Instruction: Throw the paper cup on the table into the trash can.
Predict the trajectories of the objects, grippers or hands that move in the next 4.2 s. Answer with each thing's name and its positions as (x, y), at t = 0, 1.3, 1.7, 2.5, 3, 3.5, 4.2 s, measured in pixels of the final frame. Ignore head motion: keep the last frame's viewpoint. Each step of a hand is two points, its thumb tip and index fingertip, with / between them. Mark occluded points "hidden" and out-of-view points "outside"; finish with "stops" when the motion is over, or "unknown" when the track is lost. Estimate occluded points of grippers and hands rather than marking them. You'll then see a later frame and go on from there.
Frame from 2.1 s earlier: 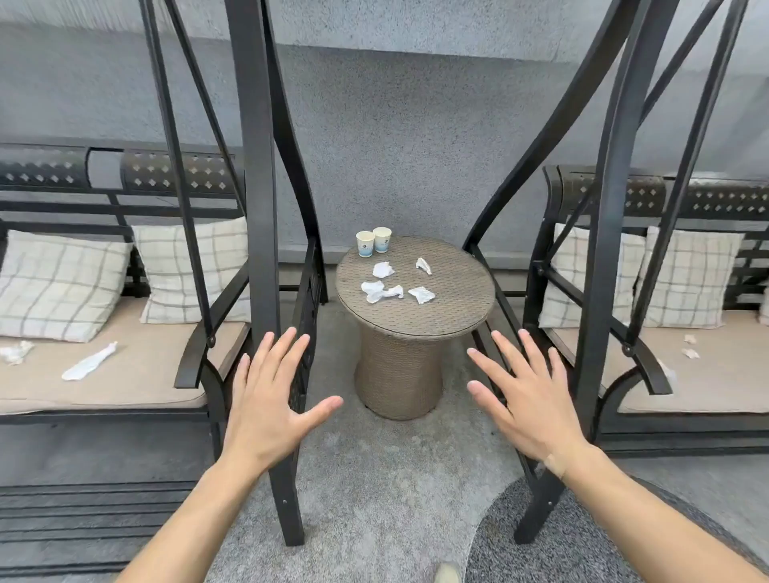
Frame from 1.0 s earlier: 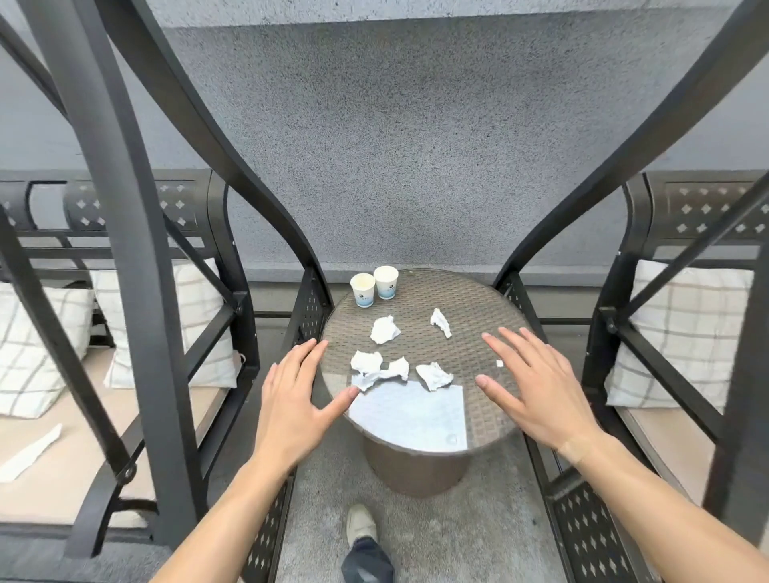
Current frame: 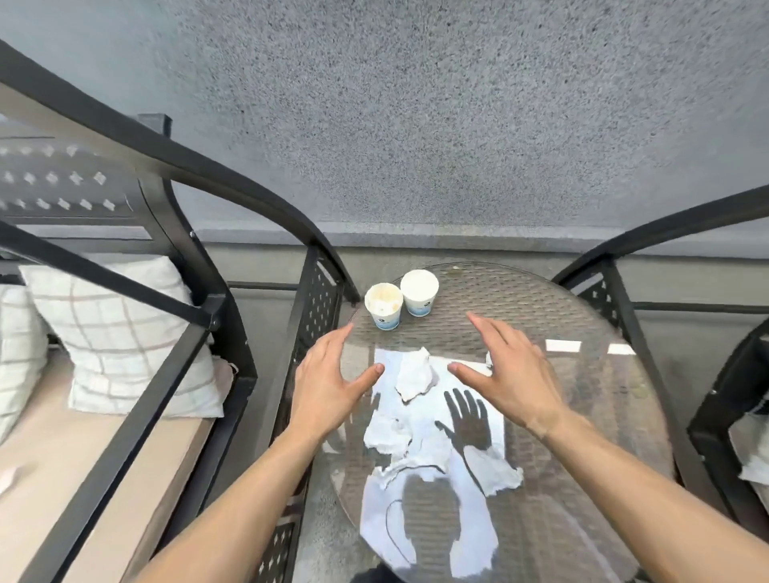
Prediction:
paper cup with scraps inside: (383, 305) (343, 334) (209, 534) hidden hidden hidden hidden
empty paper cup: (419, 292) (432, 299) (339, 390) hidden hidden hidden hidden
left hand: (380, 360)/(352, 319) (367, 358)/(333, 317) (269, 550)/(162, 523) unknown
right hand: (450, 357)/(469, 305) (422, 328)/(434, 274) (348, 445)/(322, 359) unknown

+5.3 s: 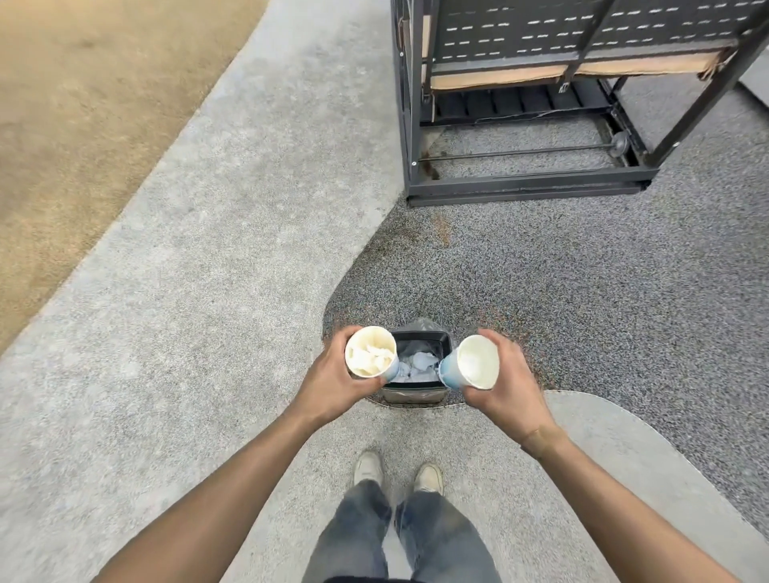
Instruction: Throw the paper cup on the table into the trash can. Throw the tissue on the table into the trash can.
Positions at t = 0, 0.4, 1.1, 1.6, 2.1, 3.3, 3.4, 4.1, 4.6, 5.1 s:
paper cup with scraps inside: (371, 353) (382, 357) (401, 357) (402, 364) (402, 364) hidden hidden hidden hidden hidden
empty paper cup: (471, 363) (448, 370) (429, 365) (420, 376) (420, 376) hidden hidden hidden hidden hidden
left hand: (393, 380)/(362, 326) (390, 373)/(377, 336) (402, 370)/(392, 343) (407, 357)/(394, 325) (473, 284)/(472, 229) unknown
right hand: (463, 395)/(478, 332) (439, 382)/(453, 342) (424, 374)/(433, 345) (427, 354)/(441, 325) (515, 278)/(537, 235) unknown

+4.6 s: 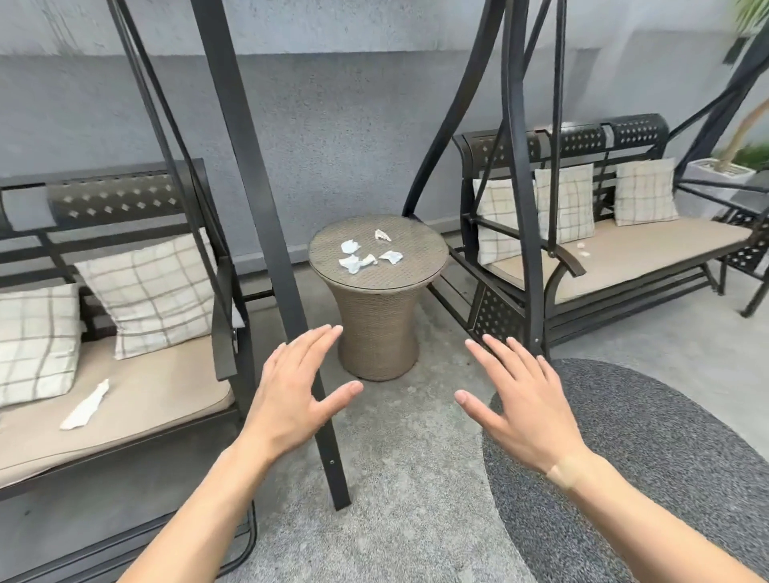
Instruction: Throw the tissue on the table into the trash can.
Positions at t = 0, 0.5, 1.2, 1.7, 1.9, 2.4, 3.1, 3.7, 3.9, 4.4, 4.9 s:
large wad of crumpled white tissues: (356, 262) (356, 262) (356, 262) (356, 262) (356, 262) (356, 262) (366, 263) (356, 249) (357, 252) (358, 247) (344, 210)
smaller wad of crumpled white tissues: (390, 256) (390, 256) (390, 256) (390, 256) (390, 256) (390, 256) (388, 262) (382, 241) (380, 245) (386, 240) (370, 198)
left hand: (357, 383)/(339, 326) (364, 285)/(348, 250) (399, 217)/(380, 196) (371, 216)/(354, 206) (364, 218)/(351, 209) (365, 251)/(364, 243) (361, 262)/(357, 263) (349, 248)/(347, 239) (349, 251)/(348, 248) (350, 245)/(351, 245) (338, 213)/(337, 207)
right hand: (462, 392)/(473, 338) (432, 293)/(444, 263) (446, 217)/(447, 203) (409, 210)/(410, 200) (396, 208)/(398, 200) (392, 236)/(387, 228) (393, 258)/(386, 259) (384, 240)/(382, 240) (383, 241)/(380, 242) (391, 237)/(386, 236) (373, 199)/(367, 197)

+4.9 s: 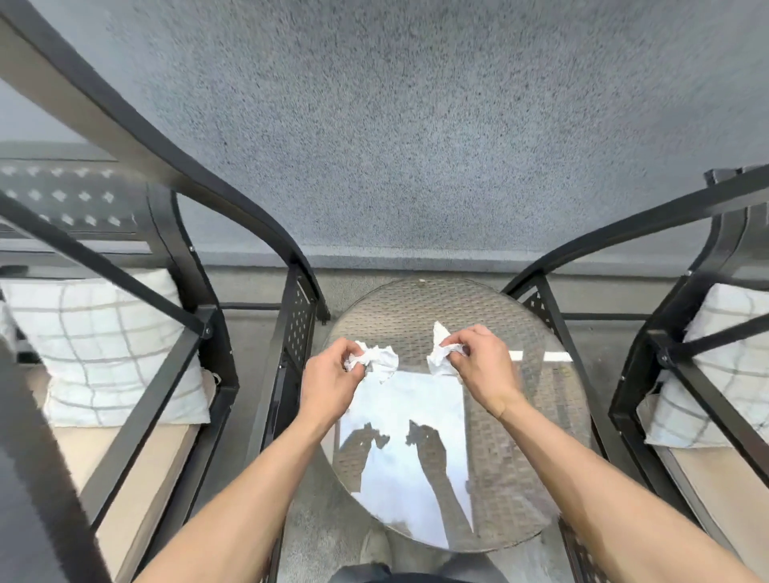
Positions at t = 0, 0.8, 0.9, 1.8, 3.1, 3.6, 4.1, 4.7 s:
large wad of crumpled white tissues: (375, 361) (273, 533) outside hidden hidden hidden hidden hidden
smaller wad of crumpled white tissues: (442, 355) (369, 496) (338, 560) hidden hidden hidden hidden hidden
left hand: (359, 367)/(359, 355) outside/(249, 566) outside unknown
right hand: (451, 355)/(438, 347) (374, 487)/(356, 484) (348, 540)/(329, 540) unknown

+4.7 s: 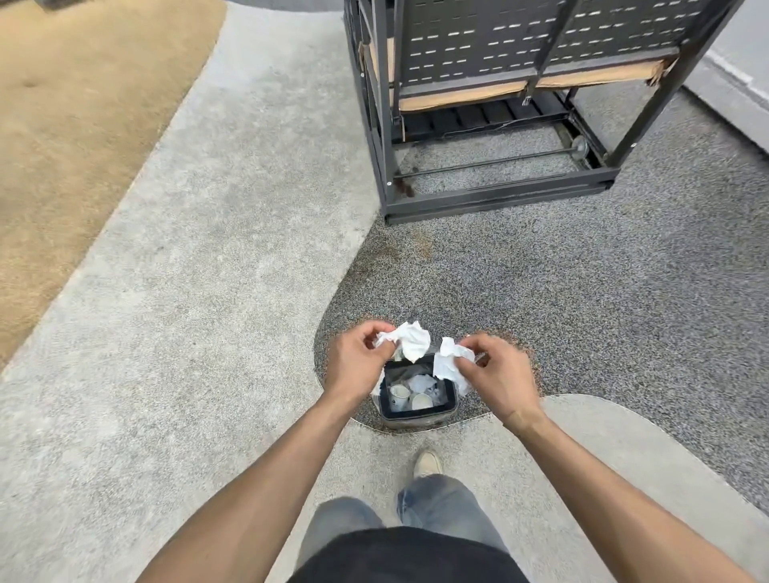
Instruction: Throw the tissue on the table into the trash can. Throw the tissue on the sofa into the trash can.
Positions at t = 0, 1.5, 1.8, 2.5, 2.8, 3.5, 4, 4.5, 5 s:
large wad of crumpled white tissues: (407, 340) (401, 390) (400, 387) (400, 387) (400, 387) hidden hidden hidden hidden
smaller wad of crumpled white tissues: (452, 362) (419, 388) (413, 392) (413, 392) (413, 392) hidden hidden hidden hidden
left hand: (394, 343)/(395, 328) (392, 379)/(394, 381) (388, 368)/(390, 371) (336, 247)/(326, 216) (279, 233)/(234, 167) outside unknown
right hand: (458, 358)/(458, 345) (423, 390)/(427, 385) (423, 378)/(427, 370) (400, 230)/(410, 198) (379, 197)/(379, 145) outside unknown

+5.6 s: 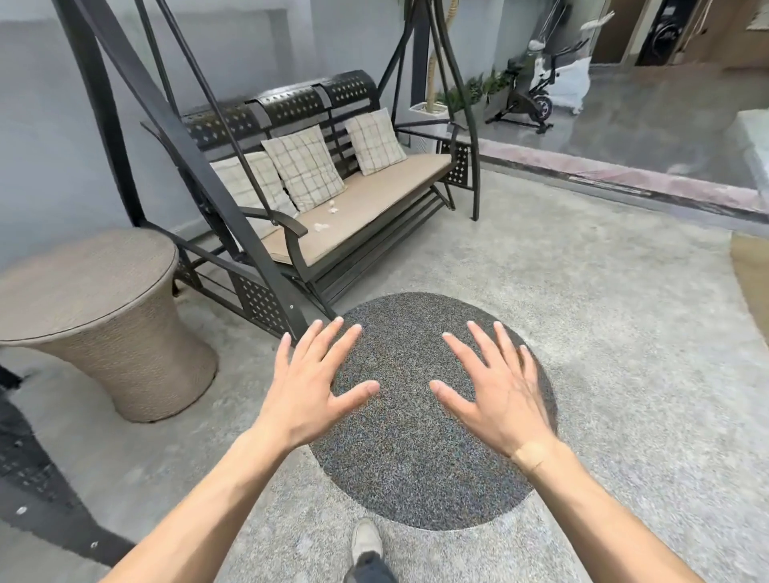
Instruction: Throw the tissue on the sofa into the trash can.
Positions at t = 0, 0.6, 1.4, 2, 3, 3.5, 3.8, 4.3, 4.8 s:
left hand: (374, 383)/(357, 324) (373, 253)/(360, 221) (393, 173)/(381, 152) (352, 146)/(339, 137) (309, 154)/(294, 147) (318, 191)/(301, 190) (328, 222)/(313, 221) (320, 230)/(320, 233) (322, 229)/(322, 226)
right hand: (436, 382)/(450, 333) (414, 251)/(424, 224) (415, 171)/(418, 159) (374, 144)/(375, 135) (330, 138)/(324, 135) (337, 173)/(334, 174) (340, 197)/(336, 197) (335, 212)/(333, 215) (339, 208)/(335, 209)

